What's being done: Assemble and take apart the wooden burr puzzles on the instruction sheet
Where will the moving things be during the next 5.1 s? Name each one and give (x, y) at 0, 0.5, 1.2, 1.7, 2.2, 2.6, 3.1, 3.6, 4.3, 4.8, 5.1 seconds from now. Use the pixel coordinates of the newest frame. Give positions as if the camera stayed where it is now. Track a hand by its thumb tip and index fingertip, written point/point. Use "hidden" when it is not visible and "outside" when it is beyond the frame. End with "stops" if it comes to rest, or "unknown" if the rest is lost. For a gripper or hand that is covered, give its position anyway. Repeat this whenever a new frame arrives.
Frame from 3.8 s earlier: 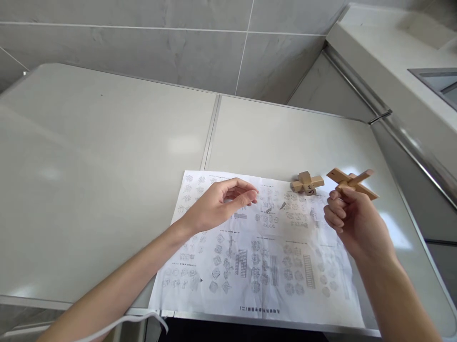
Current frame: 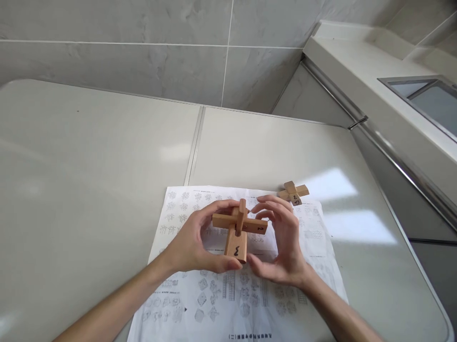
flat notched wooden slat marked 1: (241, 218) (249, 229) (279, 241) (246, 214) (243, 218) (240, 221) (235, 226) stops
flat slotted wooden slat marked 2: (240, 224) (247, 235) (226, 219) (216, 257) hidden (232, 242) (242, 231) (242, 224) (236, 227) (253, 203) (261, 201)
flat notched wooden slat marked 3: (237, 238) (244, 245) (214, 225) (205, 250) (197, 277) (225, 253) (243, 245) (250, 254) (244, 254) (229, 223) (217, 210)
left hand: (242, 278)/(242, 207) (247, 287)/(253, 222) (194, 233)/(237, 207) (166, 286)/(237, 244) (139, 314)/(250, 260) (217, 314)/(249, 214) (249, 289)/(243, 204) (255, 311)/(247, 211) (240, 241)/(259, 242) (239, 228)/(242, 233) (231, 212)/(226, 223)
right hand: (246, 248)/(265, 206) (240, 254)/(255, 215) (260, 252)/(299, 216) (243, 234)/(244, 203) (239, 236)/(233, 214) (274, 232)/(257, 222) (261, 231)/(261, 232) (262, 221)/(261, 222) (254, 223)/(251, 227) (268, 206)/(269, 214) (274, 200)/(276, 209)

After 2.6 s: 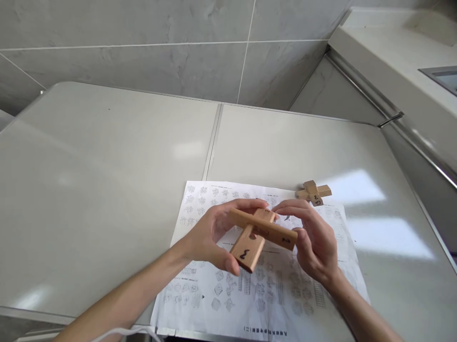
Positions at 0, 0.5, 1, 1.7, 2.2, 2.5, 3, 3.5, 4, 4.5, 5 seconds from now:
flat notched wooden slat marked 1: (262, 214) (258, 218) (258, 218) (258, 218) (258, 218) (258, 218) (258, 218) (258, 218) (258, 218) (247, 213) (234, 211)
flat slotted wooden slat marked 2: (263, 229) (266, 221) (266, 215) (259, 218) (275, 196) (282, 195) (284, 217) (270, 224) (263, 222) (257, 221) (243, 211)
flat notched wooden slat marked 3: (253, 239) (265, 236) (273, 245) (266, 244) (251, 213) (238, 201) (239, 203) (239, 202) (238, 202) (235, 198) (219, 195)
left hand: (243, 297)/(270, 208) (267, 281)/(263, 198) (274, 302)/(268, 205) (258, 234)/(278, 236) (258, 221)/(261, 226) (250, 206)/(244, 216) (251, 207)/(237, 220) (250, 204)/(239, 218) (240, 204)/(232, 214) (237, 205)/(235, 194) (243, 214)/(248, 189)
right hand: (295, 228)/(277, 217) (280, 227)/(280, 227) (281, 217)/(280, 218) (272, 218)/(268, 222) (287, 202)/(287, 210) (293, 197)/(295, 206) (289, 199)/(296, 219) (272, 207)/(272, 208) (268, 214)/(265, 208) (265, 217)/(262, 210) (261, 226)/(252, 214)

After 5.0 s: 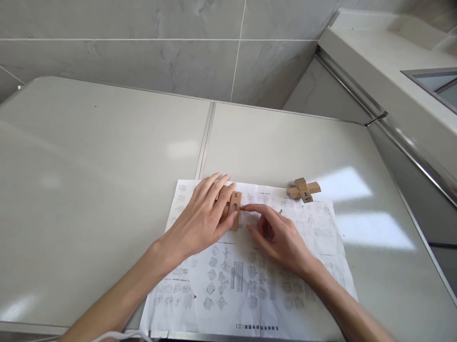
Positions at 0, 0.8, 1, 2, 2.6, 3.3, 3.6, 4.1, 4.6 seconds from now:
flat notched wooden slat marked 1: (225, 210) (190, 182) (195, 189) stops
flat slotted wooden slat marked 2: (235, 210) (211, 190) (207, 186) stops
flat notched wooden slat marked 3: (211, 194) (181, 188) stops
notched square wooden block marked 2: (303, 190) (303, 190) (303, 190) (308, 186) (306, 182) (300, 209) (298, 216) (294, 229) (281, 239)
notched square wooden block marked 1: (301, 189) (301, 189) (301, 189) (306, 185) (302, 183) (293, 207) (290, 214) (285, 226) (277, 238)
notched square wooden block marked 3: (304, 191) (304, 191) (304, 191) (308, 187) (303, 184) (295, 198) (292, 204) (285, 216) (274, 227)
left hand: (235, 213)/(240, 188) (226, 200)/(228, 180) (243, 217)/(257, 197) (234, 195)/(266, 206) (240, 209)/(274, 219) (242, 212)/(277, 228) (242, 214)/(275, 232) (253, 223)/(264, 240) (269, 257)/(267, 216)
right hand: (253, 225)/(244, 213) (256, 220)/(246, 212) (262, 211)/(256, 213) (314, 182)/(300, 193) (300, 189)/(296, 202) (289, 221)/(292, 249) (288, 234)/(294, 257) (285, 251)/(295, 269) (275, 265)/(288, 281)

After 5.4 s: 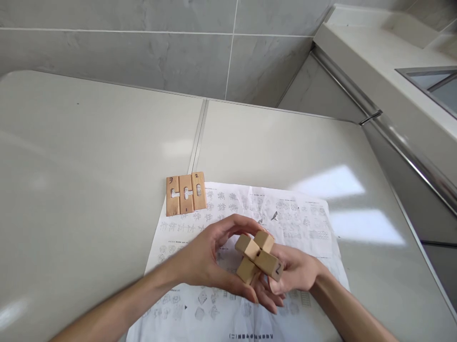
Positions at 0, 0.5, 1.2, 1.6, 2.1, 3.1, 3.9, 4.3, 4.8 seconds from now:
notched square wooden block marked 2: (262, 259) (256, 241) (255, 241) (253, 238) (251, 236) (255, 238) (258, 236) (259, 225) (251, 207)
notched square wooden block marked 1: (254, 258) (247, 240) (246, 241) (244, 239) (245, 241) (248, 241) (241, 238) (231, 222) (231, 218)
notched square wooden block marked 3: (250, 248) (244, 231) (242, 230) (240, 228) (238, 228) (242, 225) (240, 219) (237, 209) (238, 208)
left hand: (256, 320)/(261, 236) (255, 288)/(255, 218) (256, 290)/(255, 220) (258, 286)/(250, 218) (264, 283)/(245, 220) (262, 284)/(252, 215) (258, 267)/(241, 210) (241, 239)/(236, 201) (238, 226)/(244, 204)
right hand: (268, 288)/(262, 303) (265, 253)/(254, 267) (253, 251)/(253, 267) (248, 249)/(253, 263) (251, 235)/(243, 237) unknown

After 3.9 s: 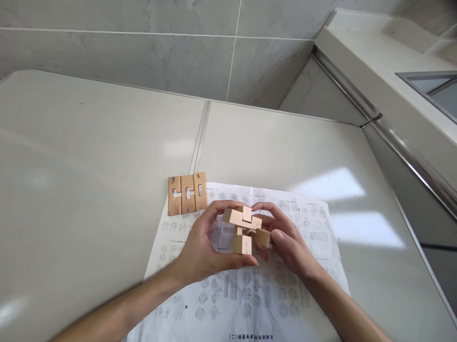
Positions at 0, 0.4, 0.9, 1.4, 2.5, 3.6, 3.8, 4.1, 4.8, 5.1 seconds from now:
notched square wooden block marked 2: (260, 237) (260, 225) (253, 208) hidden (247, 209) (242, 216) (241, 218) (238, 221) (229, 222) (223, 210)
notched square wooden block marked 1: (243, 238) (233, 222) (233, 218) (231, 220) (237, 215) (232, 219) (231, 221) (230, 224) (221, 227) (215, 216)
notched square wooden block marked 3: (242, 219) (239, 209) (240, 208) (242, 212) (262, 208) (250, 215) (249, 217) (247, 219) (238, 218) (231, 206)
left hand: (259, 267)/(243, 210) (243, 238)/(238, 201) (240, 226)/(246, 205) (239, 222)/(250, 204) (251, 236)/(236, 198) (240, 234)/(247, 203) (241, 234)/(250, 203) (241, 235)/(249, 203) (240, 233)/(246, 203) (235, 220)/(236, 194)
right hand: (270, 229)/(252, 213) (262, 224)/(259, 206) (247, 225)/(255, 203) (245, 224)/(250, 200) (250, 220)/(264, 195) (246, 230)/(247, 198) (247, 230)/(247, 195) (246, 230)/(243, 202) (252, 235)/(238, 213) (254, 227)/(243, 209)

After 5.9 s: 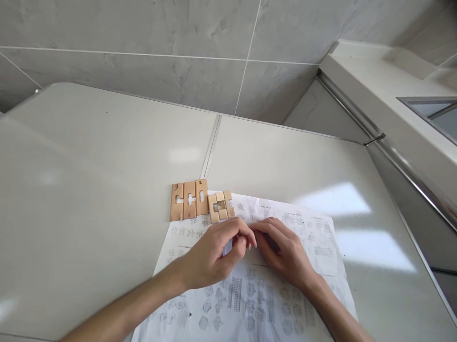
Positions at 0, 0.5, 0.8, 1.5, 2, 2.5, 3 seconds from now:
left hand: (247, 237)/(253, 249) (254, 236)/(254, 254) (254, 235)/(255, 254) (257, 234)/(258, 254) stops

